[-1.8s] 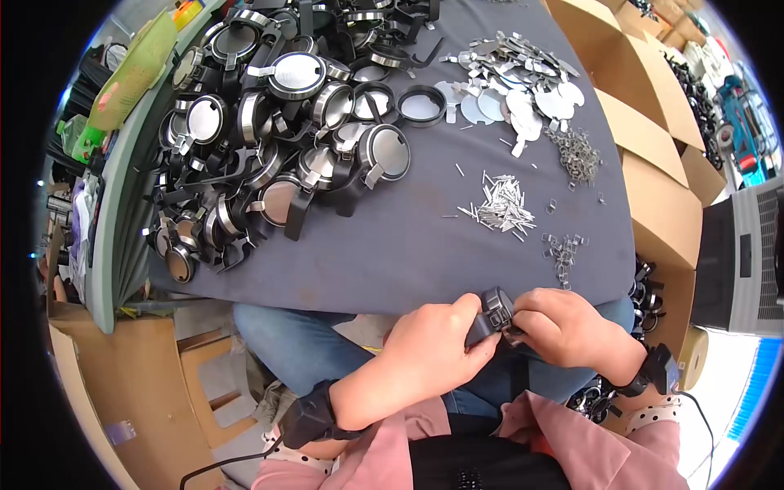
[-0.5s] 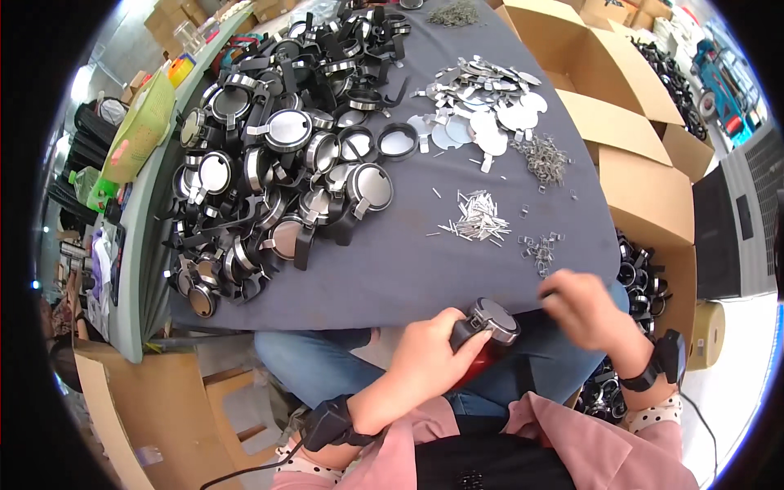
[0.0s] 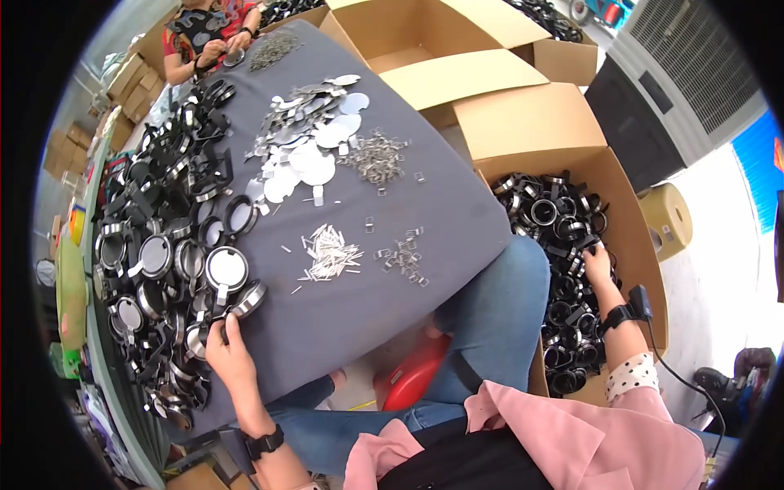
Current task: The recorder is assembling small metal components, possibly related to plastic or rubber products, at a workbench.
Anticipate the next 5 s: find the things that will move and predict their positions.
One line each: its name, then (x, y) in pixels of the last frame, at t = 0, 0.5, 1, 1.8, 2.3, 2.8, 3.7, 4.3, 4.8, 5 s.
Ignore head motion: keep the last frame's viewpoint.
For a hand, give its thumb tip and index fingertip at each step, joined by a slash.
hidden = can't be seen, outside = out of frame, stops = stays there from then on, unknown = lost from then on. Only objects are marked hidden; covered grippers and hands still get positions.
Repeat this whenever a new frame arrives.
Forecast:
steel collar ring with black handle: hidden (551, 224) (580, 218) (314, 321) (334, 321) (335, 333) (345, 331) (358, 322) (348, 323) (345, 324)
round steel lid with tab: hidden hidden hidden (312, 160) (344, 234) (334, 325) (344, 327) (352, 321) (347, 319) (344, 320)
small black hand tool: hidden hidden hidden (341, 199) (384, 229) (414, 385) (409, 374) (406, 367) (393, 223) (398, 218)
small wire spring: hidden hidden hidden hidden hidden hidden hidden (351, 234) (363, 230) (371, 234)
left hand: (229, 317)/(230, 320) (234, 340)/(213, 337) (367, 324)/(346, 298) (331, 356)/(295, 329) (360, 372)/(340, 330) (404, 386)/(340, 342) (409, 379)/(360, 342) (406, 366)/(373, 331) (393, 369)/(361, 331) (390, 367)/(358, 327)
right hand: (584, 250)/(589, 247) (551, 239)/(550, 233) (590, 239)/(588, 235) (348, 196)/(328, 191) (363, 234)/(353, 231) (393, 366)/(369, 357) (397, 371)/(383, 361) (390, 359)/(377, 350) (403, 220)/(378, 220) (402, 221)/(385, 218)

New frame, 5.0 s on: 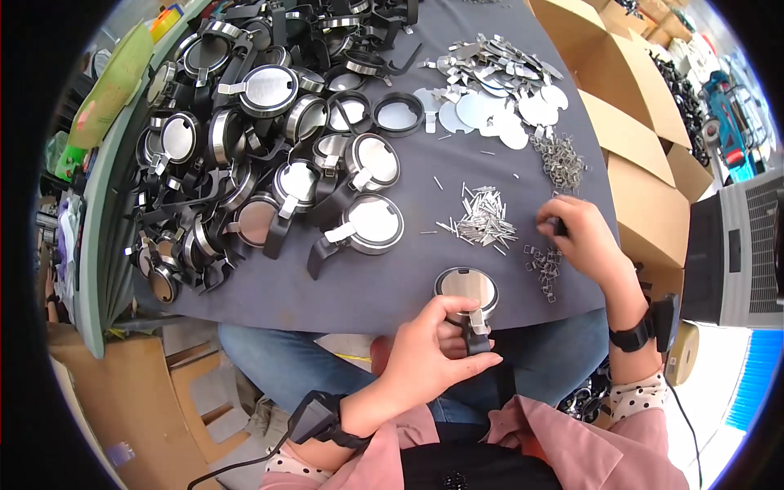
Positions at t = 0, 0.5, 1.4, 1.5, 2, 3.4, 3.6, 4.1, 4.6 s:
steel collar ring with black handle: (466, 295) (477, 312) (475, 314) (472, 313) (483, 319) (476, 324) (481, 332) stops
round steel lid with tab: (467, 290) (478, 304) (476, 305) (473, 304) (487, 313) (478, 316) (483, 324) stops
small black hand tool: (556, 225) (577, 325) (545, 361) (542, 351) (536, 355) (552, 355) (537, 373) stops
small wire spring: (539, 227) (527, 333) (499, 353) hidden hidden hidden hidden hidden hidden
thin metal hinge pin: hidden hidden hidden hidden hidden (497, 346) (494, 363) stops
left hand: (490, 360)/(476, 306) (499, 366)/(482, 310) (515, 375)/(492, 316) (509, 379)/(487, 318) (487, 366)/(495, 333) (459, 350)/(466, 319) (471, 364)/(478, 330) (478, 372)/(487, 342) (476, 369)/(484, 341)
right hand: (555, 230)/(546, 218) (536, 323)/(535, 319) (506, 346)/(521, 344) (505, 346)/(520, 340) (509, 360)/(520, 352) (524, 345)/(514, 340) (516, 369)/(508, 362) (526, 371)/(522, 363) (524, 376)/(517, 366)

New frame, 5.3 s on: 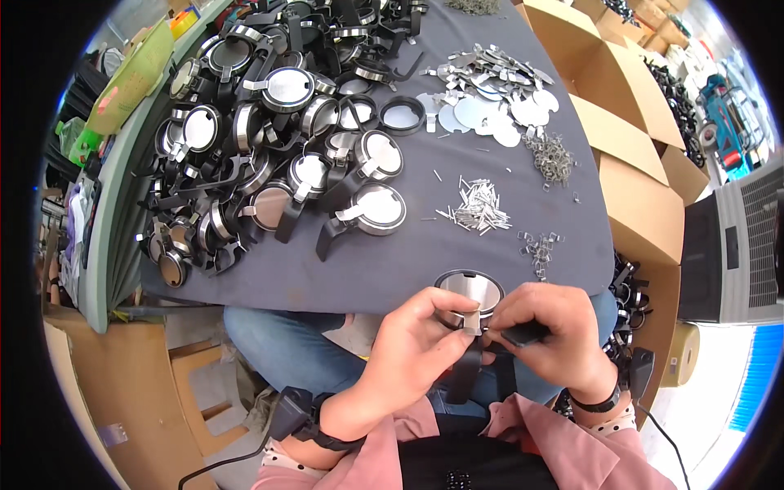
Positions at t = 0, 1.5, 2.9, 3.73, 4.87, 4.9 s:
steel collar ring with black handle: (468, 298) (485, 306) (475, 303) (474, 302) (451, 266) (435, 239)
round steel lid with tab: (469, 292) (486, 298) (482, 298) (481, 296) (456, 260) (441, 233)
small black hand tool: (524, 332) (531, 317) (513, 312) (493, 317) (527, 308) (548, 307)
left hand: (469, 335)/(476, 306) (468, 341)/(485, 315) (464, 323)/(443, 304) (468, 323)/(444, 308) (434, 284)/(419, 264) (419, 263)/(406, 241)
right hand: (510, 338)/(502, 323) (495, 334)/(514, 315) (498, 324)/(505, 294) (496, 315)/(506, 308) (522, 312)/(530, 306) (540, 310)/(544, 303)

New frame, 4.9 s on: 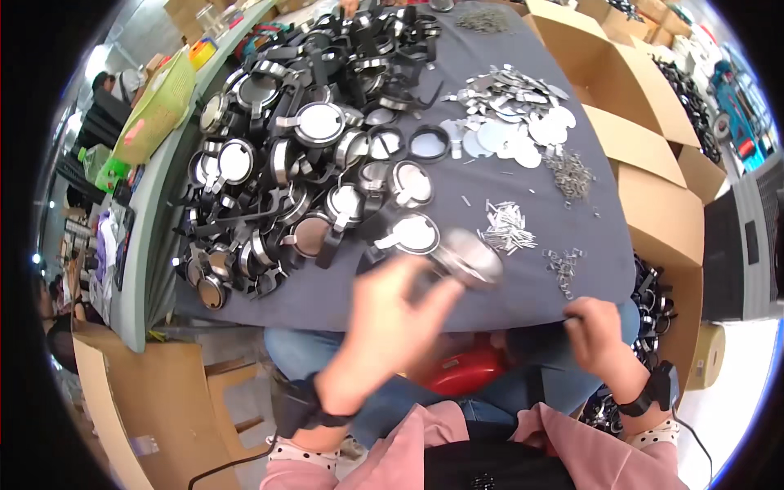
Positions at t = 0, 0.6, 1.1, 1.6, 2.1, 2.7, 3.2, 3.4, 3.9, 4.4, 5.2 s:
steel collar ring with black handle: (467, 261) (346, 190) stops
round steel lid with tab: (472, 255) (345, 187) stops
steel collar ring with black handle: hidden hidden (605, 336) (644, 305) (453, 277) (453, 264) (458, 267) (464, 277) (506, 306) (518, 305) (491, 297)
round steel lid with tab: hidden hidden hidden hidden hidden hidden (520, 137) (548, 211) (532, 291) (520, 300) (492, 294)
small black hand tool: (572, 318) hidden hidden (653, 331) (615, 261) (588, 216) (521, 154) (580, 232) (574, 384) (586, 361) (587, 232)
left hand: (454, 284)/(441, 264) (466, 301)/(469, 284) (463, 304)/(467, 293) (581, 374)/(609, 348) (471, 332)/(465, 301) (471, 317)/(465, 277) (476, 323)/(471, 277) (490, 335)/(476, 271) (551, 377)/(542, 315) (541, 377)/(544, 317) (516, 367)/(506, 318)
right hand: (565, 322)/(569, 315) (623, 364)/(624, 364) (594, 344)/(599, 342) (626, 328)/(635, 335) (602, 255)/(602, 249) (577, 214)/(580, 209) (520, 161)/(525, 150) (554, 223)/(557, 211) (560, 357)/(562, 340) (560, 366)/(555, 349) (580, 234)/(582, 225)

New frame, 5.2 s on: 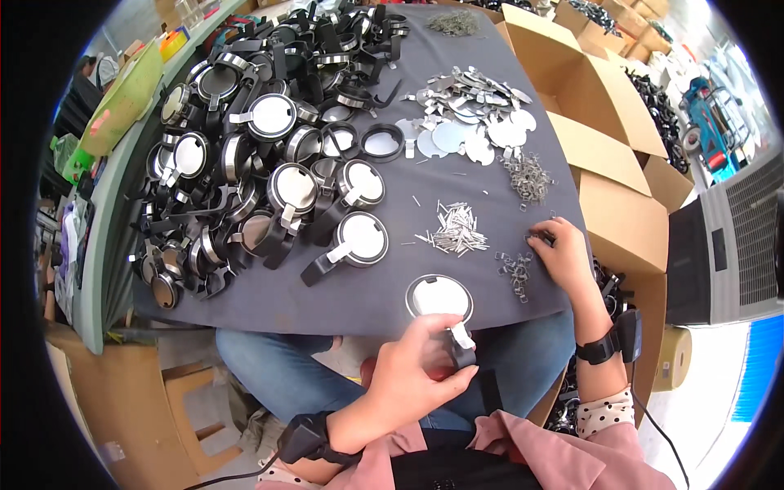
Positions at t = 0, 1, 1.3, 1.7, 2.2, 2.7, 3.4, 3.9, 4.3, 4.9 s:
steel collar ring with black handle: (439, 303) (458, 321) (457, 318) (452, 319) (428, 308) (440, 323) (459, 327) (454, 320) (450, 325) (462, 331)
round steel lid with tab: (440, 299) (459, 311) (458, 309) (454, 313) (429, 301) (440, 314) (460, 320) (455, 311) (452, 319) (462, 323)
small black hand tool: (544, 236) (531, 358) (523, 355) (509, 369) (492, 242) (489, 235) (532, 361) (521, 360) (513, 364) (512, 349)
small wire spring: (530, 238) (484, 347) hidden hidden hidden hidden hidden hidden hidden hidden
thin metal hinge pin: hidden hidden hidden hidden hidden (477, 233) (482, 357) (476, 352) (468, 358) hidden
left hand: (467, 374)/(455, 323) (496, 381)/(478, 320) (477, 373)/(472, 321) (456, 359)/(462, 334) (436, 341)/(439, 317) (441, 349)/(443, 323) (454, 363)/(462, 335) (452, 360)/(457, 329) (450, 365)/(459, 333) (451, 365)/(465, 339)
right hand: (536, 239)/(539, 229) (493, 345)/(499, 338) (489, 354)/(496, 342) (492, 364)/(483, 358) (493, 242)/(492, 237) (491, 238)/(489, 231) (489, 357)/(498, 352) (482, 357)/(488, 348) (491, 363)/(478, 350) (478, 367)/(490, 345)

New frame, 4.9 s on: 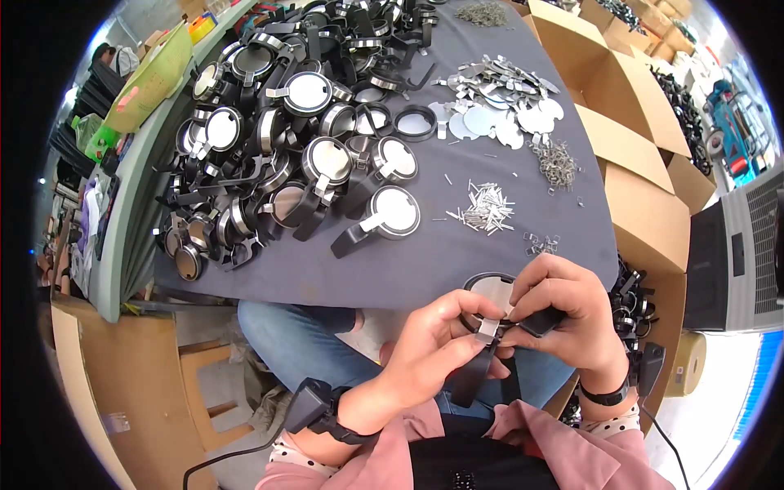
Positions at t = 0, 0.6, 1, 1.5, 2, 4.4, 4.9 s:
small black hand tool: (540, 322) (518, 335) (516, 316) (525, 308) (496, 314) hidden hidden
left hand: (479, 336)/(494, 312) (477, 325)/(494, 303) (478, 341)/(465, 296) (471, 319)/(452, 302) (470, 320)/(454, 301) (434, 277)/(436, 252) (411, 263)/(409, 239)
right hand: (505, 341)/(519, 316) (508, 336)/(488, 312) (504, 326)/(487, 300) (508, 316)/(515, 297) (498, 311)/(505, 303) (571, 377)/(570, 377) (592, 387)/(591, 392)

